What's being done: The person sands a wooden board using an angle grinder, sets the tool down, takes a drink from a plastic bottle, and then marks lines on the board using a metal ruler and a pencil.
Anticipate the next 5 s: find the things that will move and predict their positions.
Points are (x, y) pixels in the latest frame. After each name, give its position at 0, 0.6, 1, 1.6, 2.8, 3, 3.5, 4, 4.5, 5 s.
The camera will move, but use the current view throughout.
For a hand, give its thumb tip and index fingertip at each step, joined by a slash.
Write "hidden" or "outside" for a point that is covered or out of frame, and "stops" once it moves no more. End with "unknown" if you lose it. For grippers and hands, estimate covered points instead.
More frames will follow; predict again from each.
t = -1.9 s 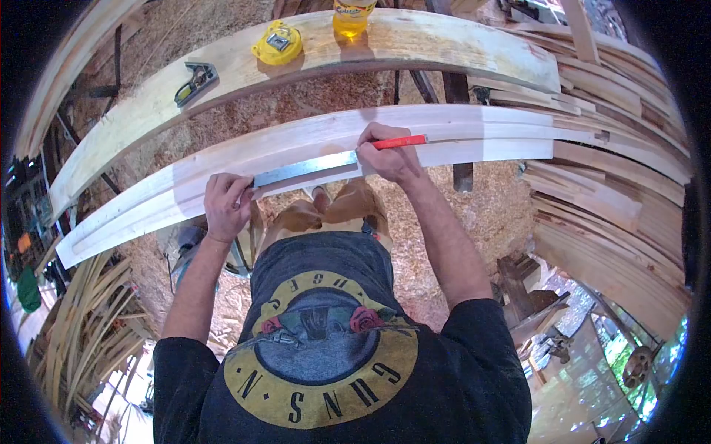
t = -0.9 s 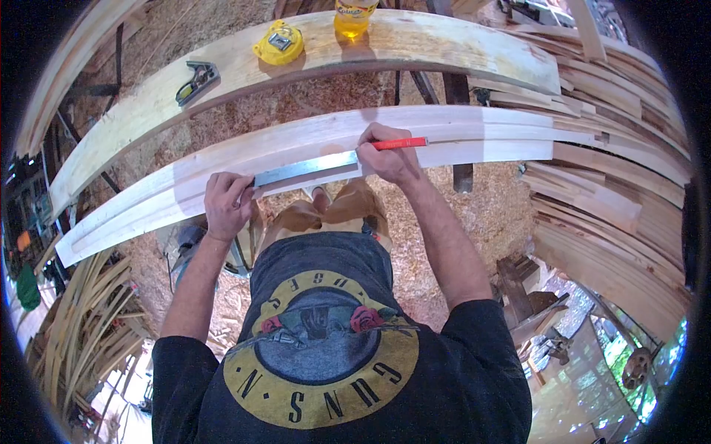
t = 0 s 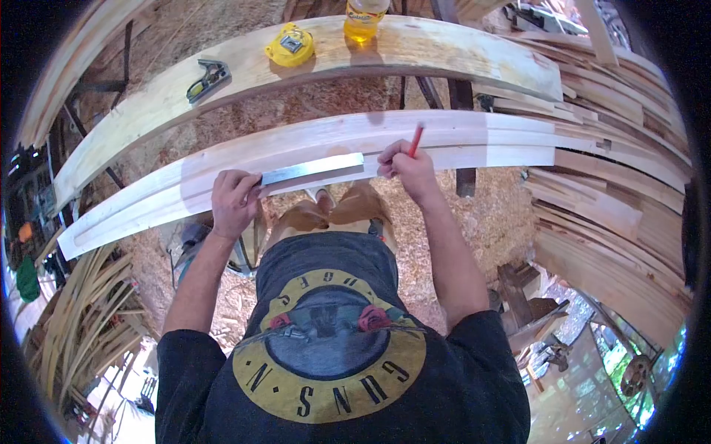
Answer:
metal ruler: (309, 168) (308, 167) (308, 168) (350, 164) (378, 155) stops
red carpenter's pencil: (414, 142) (378, 144) (376, 144) (426, 141) (453, 137) stops
left hand: (259, 188)/(259, 177) (257, 188)/(258, 176) (260, 188)/(258, 177) (302, 186)/(300, 173) (328, 175)/(327, 160) stops
right hand: (393, 157)/(383, 155) (363, 158)/(360, 165) (363, 158)/(361, 164) (406, 151)/(403, 160) (433, 148)/(429, 156) stops

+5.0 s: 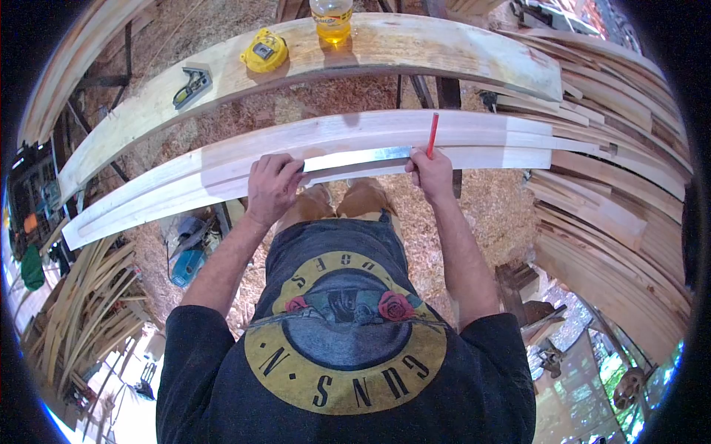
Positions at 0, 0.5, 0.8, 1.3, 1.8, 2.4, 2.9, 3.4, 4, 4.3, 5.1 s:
red carpenter's pencil: (432, 137) (471, 148) (421, 142) (389, 137) (386, 137) (386, 137) (387, 138) (422, 136) (417, 139) stops
right hand: (413, 149)/(410, 158) (451, 133)/(431, 132) (389, 136)/(385, 134) (355, 146)/(358, 146) (357, 147)/(359, 147) (357, 147)/(358, 148) (354, 147)/(358, 147) (387, 141)/(388, 139) (383, 144)/(385, 144) stops

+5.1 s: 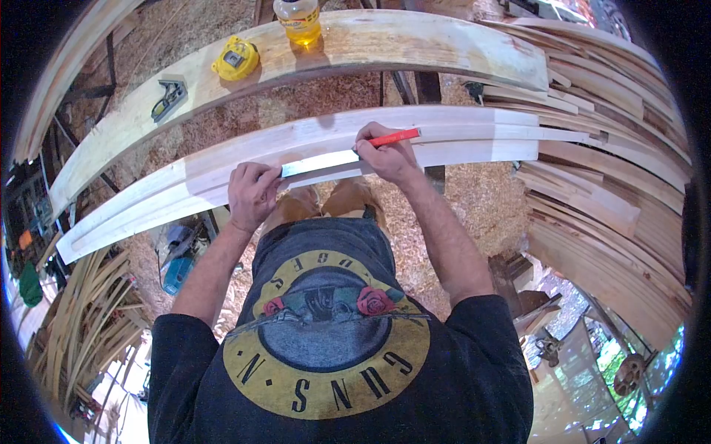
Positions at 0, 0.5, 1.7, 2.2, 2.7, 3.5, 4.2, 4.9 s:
red carpenter's pencil: (390, 138) (401, 133) (403, 139) (403, 138) (402, 138) (430, 138) stops
right hand: (359, 145)/(360, 145) (367, 138)/(366, 138) (372, 144)/(373, 144) (372, 144)/(373, 144) (372, 144)/(372, 143) (400, 140)/(399, 140) stops

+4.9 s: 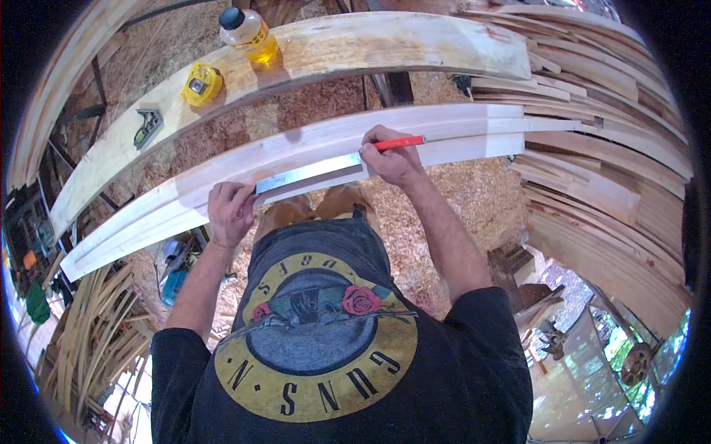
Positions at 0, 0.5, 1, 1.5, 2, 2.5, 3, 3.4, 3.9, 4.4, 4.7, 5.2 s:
metal ruler: (306, 172) (305, 172) (306, 171) (303, 172) (300, 172) (288, 177) (350, 183) (361, 172) (370, 159) (376, 155) stops
red carpenter's pencil: (396, 143) (405, 140) (400, 137) (370, 132) (369, 131) (366, 137) (434, 153) (441, 144) (449, 134) (452, 129) stops
left hand: (252, 197)/(253, 187) (252, 197)/(253, 187) (252, 197)/(252, 187) (253, 199)/(252, 189) (253, 199)/(251, 190) (237, 206)/(231, 196) (296, 210)/(286, 201) (305, 198)/(297, 190) (312, 183)/(306, 170) (317, 180)/(311, 166) stops
right hand: (366, 148)/(367, 147) (371, 142)/(370, 143) (383, 150)/(380, 162) (360, 152)/(362, 164) (358, 148)/(363, 160) (359, 154)/(363, 161) (419, 161)/(420, 170) (428, 153)/(427, 161) (436, 143)/(432, 147) stops

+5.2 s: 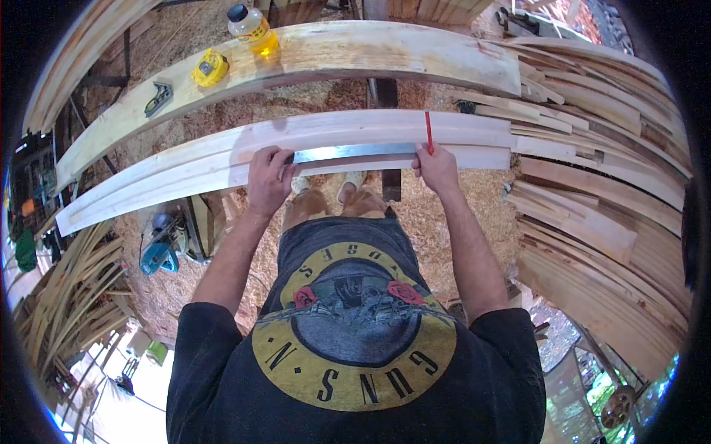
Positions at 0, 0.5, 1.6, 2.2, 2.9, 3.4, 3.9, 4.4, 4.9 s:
red carpenter's pencil: (429, 134) (429, 133) (464, 124) (392, 123) (381, 126) (381, 126) (381, 127) (387, 126) (414, 129)
right hand: (417, 145)/(415, 150) (418, 143)/(415, 152) (446, 126)/(436, 135) (360, 131)/(360, 134) (355, 135)/(356, 137) (353, 135)/(356, 137) (353, 135)/(355, 137) (358, 130)/(359, 133) (381, 132)/(381, 134)

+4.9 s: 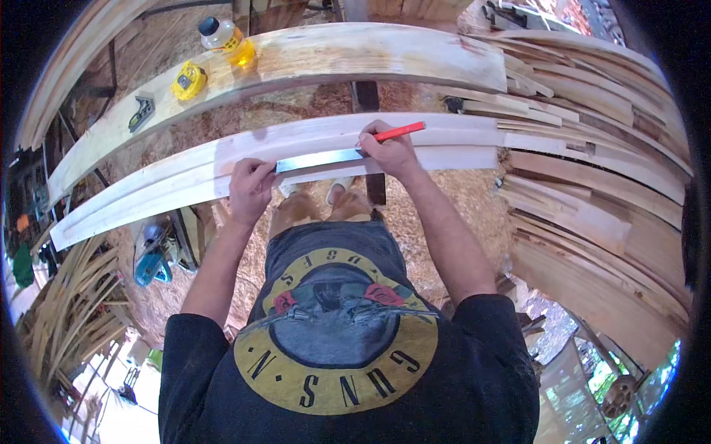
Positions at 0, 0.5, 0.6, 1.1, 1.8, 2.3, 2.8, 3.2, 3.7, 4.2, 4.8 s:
red carpenter's pencil: (396, 132) (394, 135) (393, 135) (393, 137) (391, 138) (390, 136) (390, 137) (391, 138) (390, 137) (414, 136) (403, 138)
right hand: (362, 137)/(362, 139) (361, 142)/(362, 143) (361, 142)/(362, 144) (360, 142)/(362, 145) (359, 142)/(360, 145) (359, 142)/(360, 145) (359, 142)/(360, 144) (359, 142)/(360, 145) (358, 143)/(359, 145) (379, 137)/(378, 139) (372, 142)/(373, 144)

